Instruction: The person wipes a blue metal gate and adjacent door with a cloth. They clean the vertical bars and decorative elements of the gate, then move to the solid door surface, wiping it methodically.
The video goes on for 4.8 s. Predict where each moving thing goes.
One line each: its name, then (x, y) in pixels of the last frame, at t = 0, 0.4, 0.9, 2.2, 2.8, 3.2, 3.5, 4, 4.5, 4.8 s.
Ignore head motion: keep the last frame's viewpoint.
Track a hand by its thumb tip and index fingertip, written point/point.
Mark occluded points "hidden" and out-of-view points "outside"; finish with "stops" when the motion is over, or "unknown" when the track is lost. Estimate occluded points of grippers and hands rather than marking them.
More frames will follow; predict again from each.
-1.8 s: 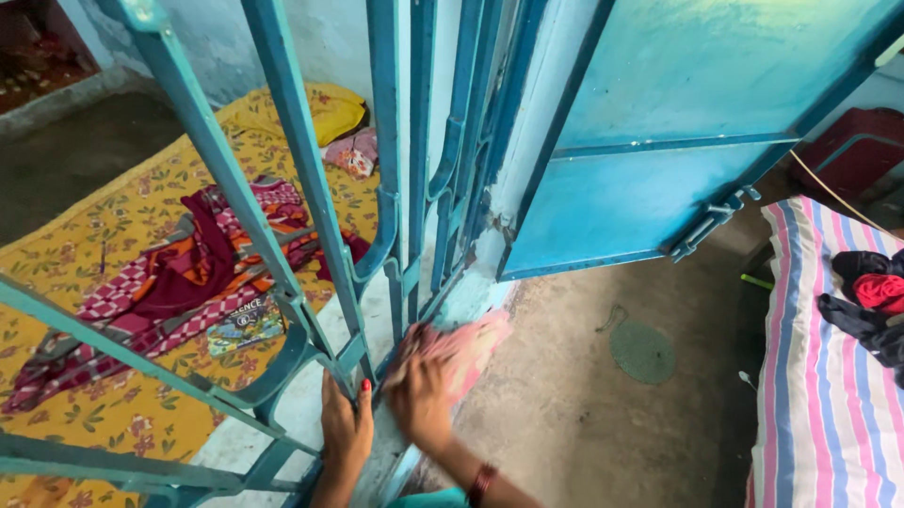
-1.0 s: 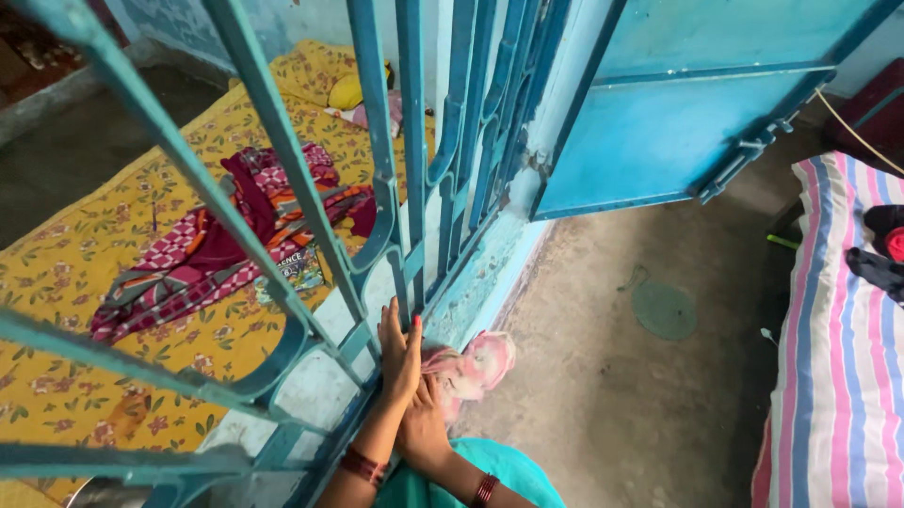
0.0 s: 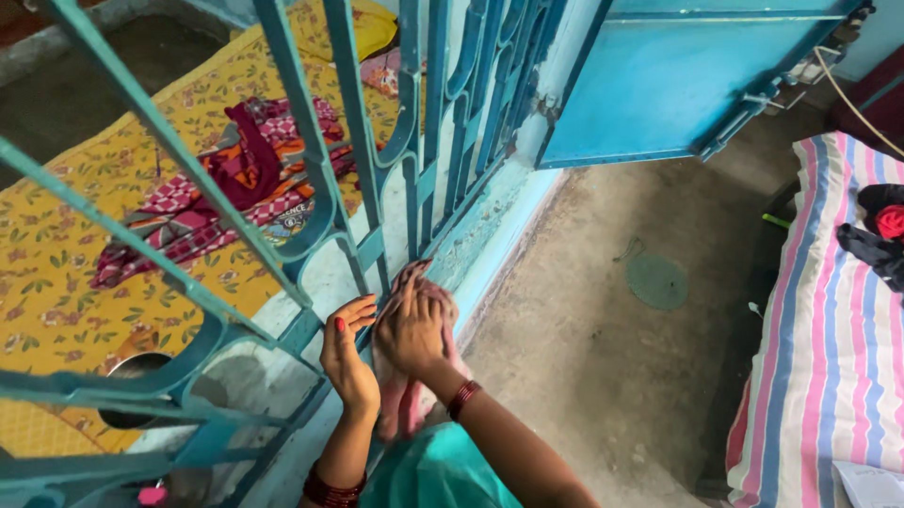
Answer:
pink floral cloth: (418, 353) (426, 370) (415, 375) (439, 294) (450, 263) (441, 237) (465, 233) (445, 232) outside (472, 100)
left hand: (336, 324)/(364, 303) (330, 335)/(358, 320) (330, 343)/(360, 331) (361, 240)/(335, 206) (344, 211)/(328, 176) (344, 225)/(322, 183) stops
right hand: (383, 322)/(410, 282) (352, 399)/(362, 341) (388, 333)/(388, 315) (417, 217)/(414, 193) (424, 184)/(430, 154) (405, 185)/(389, 140) (397, 192)/(390, 142) (418, 163)/(384, 123) outside (457, 14)/outside

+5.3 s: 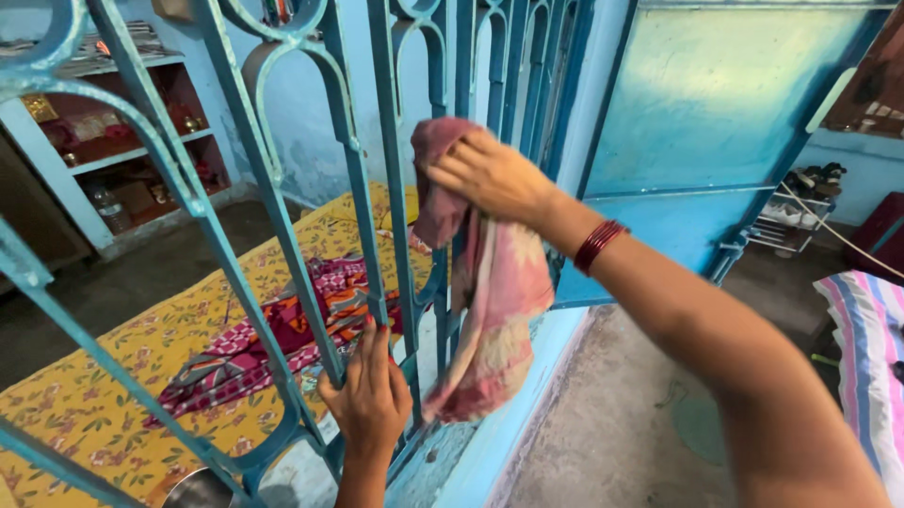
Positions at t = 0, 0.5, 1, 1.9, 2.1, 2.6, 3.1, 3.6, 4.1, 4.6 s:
pink floral cloth: (487, 275) (428, 252) (433, 300) (450, 201) (444, 265) (425, 180) (459, 177) (449, 171) (452, 160) (443, 141)
left hand: (386, 361)/(379, 329) (390, 359)/(379, 329) (388, 364)/(381, 335) (378, 217)/(324, 179) (377, 194)/(346, 162) (377, 209)/(347, 174) (370, 211)/(354, 174) (374, 216)/(341, 182) (415, 199)/(393, 152) outside
right hand: (456, 171)/(427, 146) (379, 166)/(400, 80) (382, 226)/(377, 156) (375, 74)/(356, 22) (378, 170)/(363, 130) outside (432, 13)/outside outside outside outside

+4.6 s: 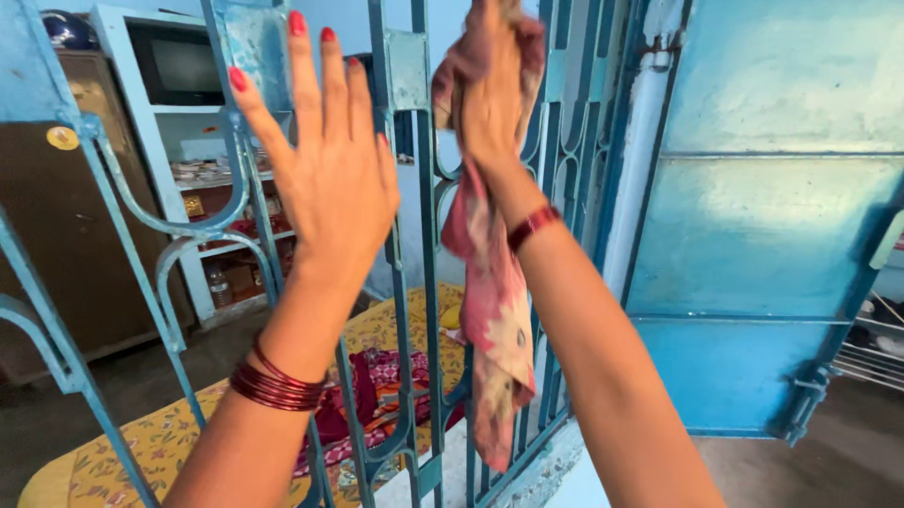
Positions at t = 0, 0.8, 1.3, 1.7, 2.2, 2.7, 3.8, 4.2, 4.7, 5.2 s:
pink floral cloth: (489, 254) (457, 301) (471, 252) (486, 320) (379, 390) (407, 381) (352, 337) (361, 313) (356, 310) (376, 318)
left hand: (383, 140)/(351, 74) (338, 147)/(316, 61) (317, 119)/(237, 16) (278, 167)/(147, 92) (239, 206)/(203, 181) (304, 225)/(215, 205) (319, 249)/(180, 172) (309, 238)/(176, 161) (314, 238)/(178, 157) (304, 251)/(157, 163)
right hand: (479, 64)/(484, 20) (381, 94)/(399, 25) (357, 46)/outside (335, 168)/(327, 141) (259, 155)/(277, 53) (267, 238)/(211, 156) outside outside (208, 34)/outside unknown

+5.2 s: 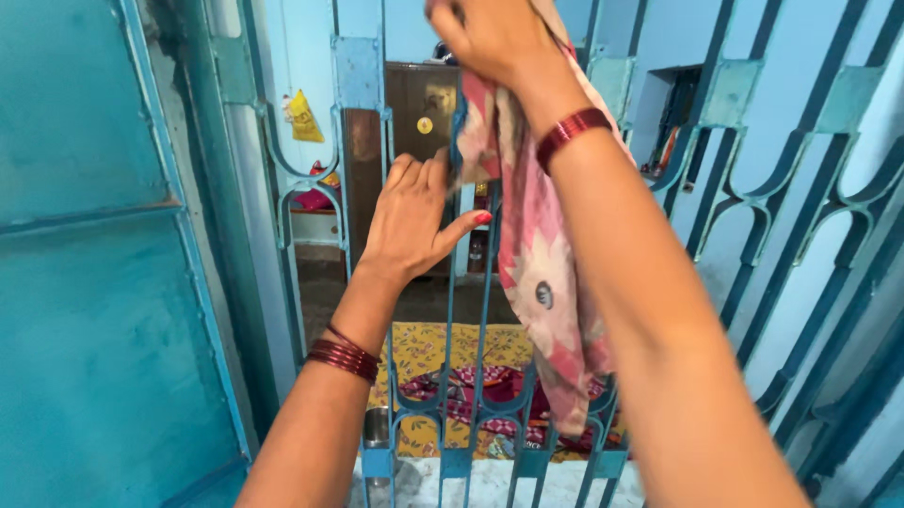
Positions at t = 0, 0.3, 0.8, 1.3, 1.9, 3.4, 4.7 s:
pink floral cloth: (526, 281) (533, 287) (407, 317) (412, 363) (342, 310) (363, 224) (322, 291)
left hand: (491, 217)/(439, 151) (469, 234)/(436, 172) (317, 225)/(327, 210) (352, 248)/(340, 203) (288, 96)/(271, 25) outside (267, 93)/(268, 63)

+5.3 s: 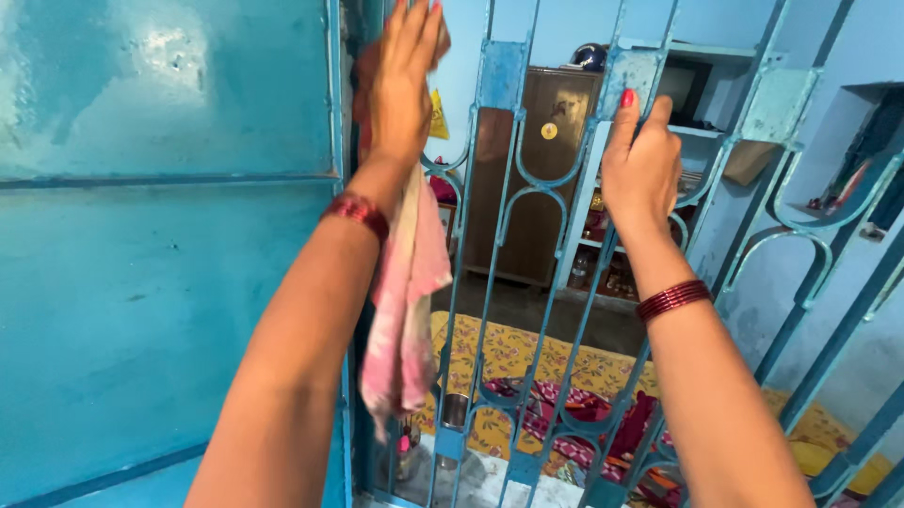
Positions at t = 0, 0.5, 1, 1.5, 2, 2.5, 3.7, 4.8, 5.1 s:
pink floral cloth: (405, 240) (410, 282) (407, 211) (404, 315) (400, 349) (415, 335) (415, 436) (416, 436) (416, 448)
left hand: (414, 70)/(434, 13) (412, 113)/(414, 54) outside (404, 141)/(393, 88) (393, 192)/(387, 147) (460, 195)/(461, 144) (457, 327)/(463, 312) (452, 302)/(468, 289) (449, 333)/(466, 310)
right hand: (629, 96)/(654, 100) (626, 101)/(648, 106) (622, 102)/(642, 115) (627, 95)/(651, 106) (625, 103)/(656, 105) (624, 103)/(657, 104) (612, 108)/(651, 105) (613, 122)/(652, 104) (611, 119)/(648, 104)

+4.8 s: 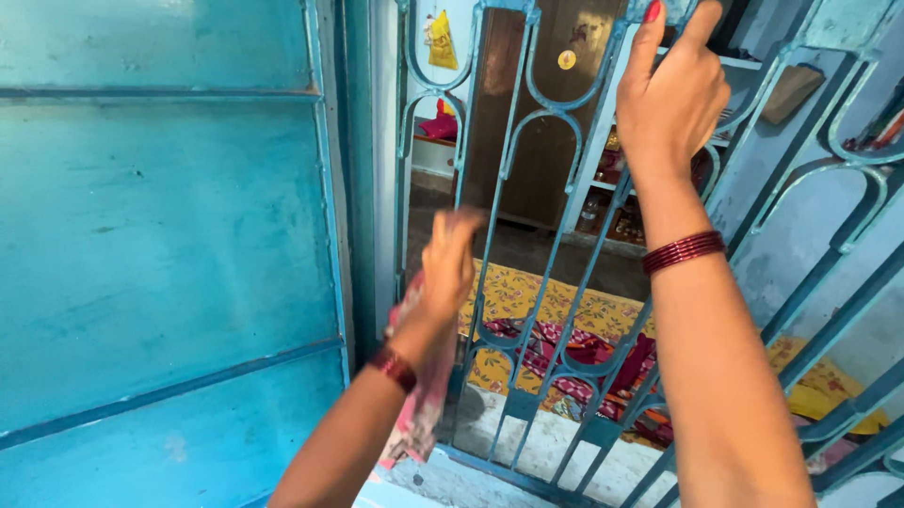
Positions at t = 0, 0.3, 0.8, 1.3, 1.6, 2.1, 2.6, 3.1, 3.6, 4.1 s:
pink floral cloth: (427, 360) (427, 370) (433, 363) (446, 313) (433, 372) (444, 367) (427, 274) (388, 349) (399, 351) (394, 323)
left hand: (465, 232)/(483, 218) (462, 262)/(480, 239) (461, 254)/(480, 232) (467, 165)/(482, 133) (454, 266)/(472, 241) (458, 249)/(476, 226) (444, 103)/(431, 56) (413, 231)/(426, 183) (411, 243)/(430, 201) (406, 203)/(431, 171)
right hand: (660, 25)/(708, 3) (657, 21)/(703, 4) (657, 21)/(705, 7) (658, 22)/(712, 4) (657, 28)/outside (653, 24)/(698, 19) (660, 24)/(708, 18) (660, 35)/(711, 19) (654, 41)/(701, 27) (648, 52)/(716, 13)

